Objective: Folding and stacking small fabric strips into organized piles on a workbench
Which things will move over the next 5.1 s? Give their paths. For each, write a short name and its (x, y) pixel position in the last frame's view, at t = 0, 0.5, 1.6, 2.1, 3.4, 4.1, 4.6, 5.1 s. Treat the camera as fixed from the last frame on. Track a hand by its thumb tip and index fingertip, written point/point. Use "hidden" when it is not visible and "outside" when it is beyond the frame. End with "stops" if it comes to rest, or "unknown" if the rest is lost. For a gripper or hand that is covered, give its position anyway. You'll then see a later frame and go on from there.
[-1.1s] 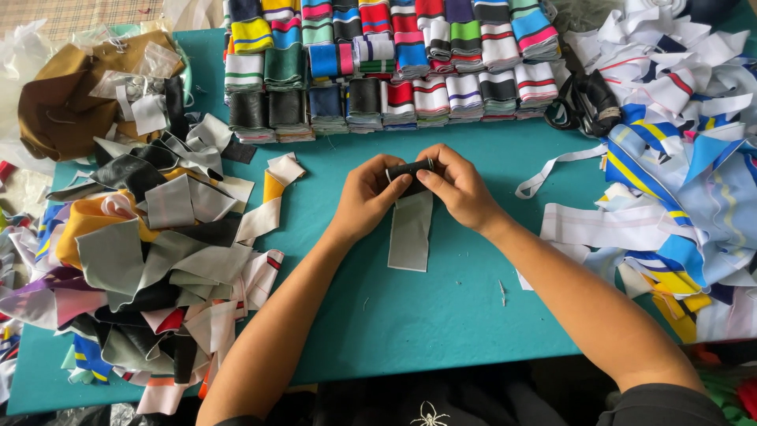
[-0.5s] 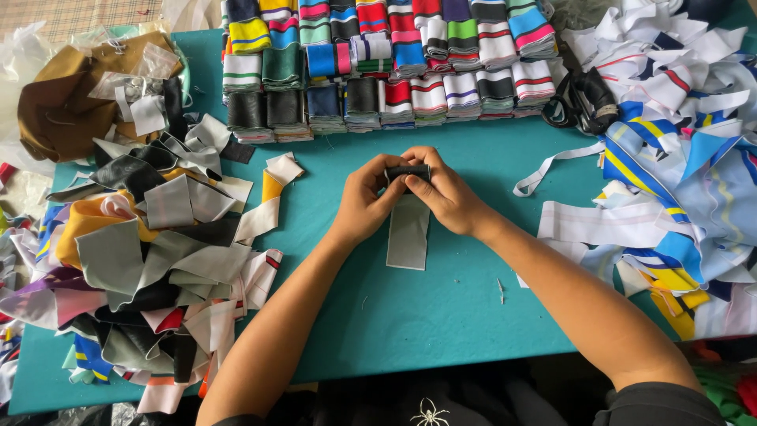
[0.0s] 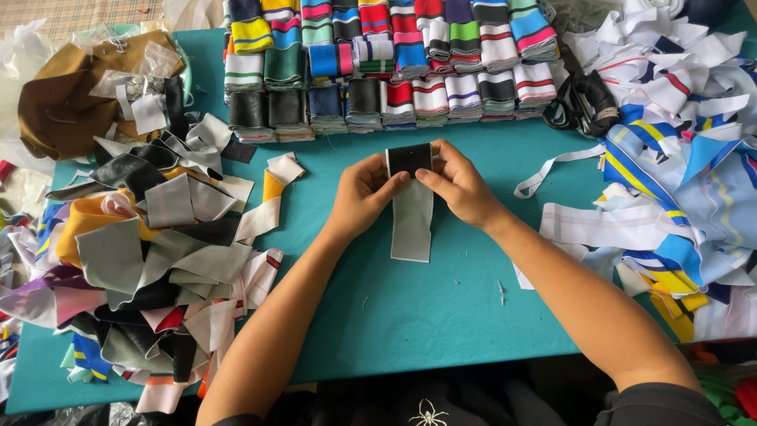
black and grey fabric strip: (410, 193) (413, 199) (406, 192) (416, 183) (409, 179) (411, 170) (410, 183) (414, 184)
left hand: (411, 173)/(407, 176) (401, 176)/(409, 170) (398, 165)/(399, 165) (410, 174)/(409, 168) (404, 173)/(403, 157) (409, 179)/(409, 166) (406, 180)/(414, 170) (406, 171)/(406, 168)

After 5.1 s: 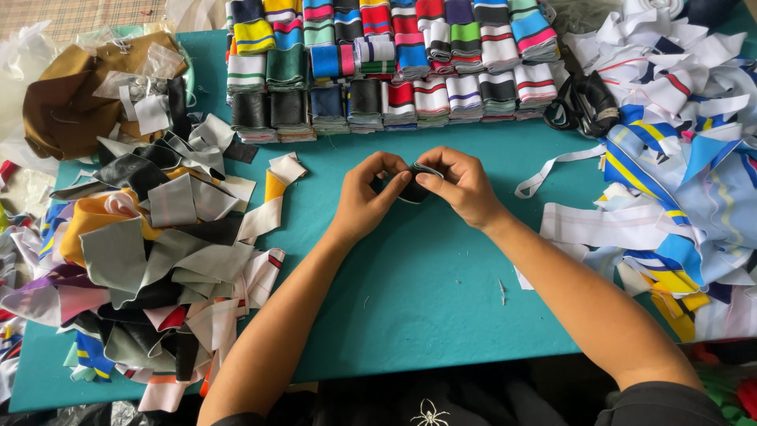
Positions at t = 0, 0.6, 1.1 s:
black and grey fabric strip: (416, 185) (431, 144) (394, 88)
right hand: (417, 175)/(415, 166) (428, 139)/(429, 130) (390, 76)/(397, 82)

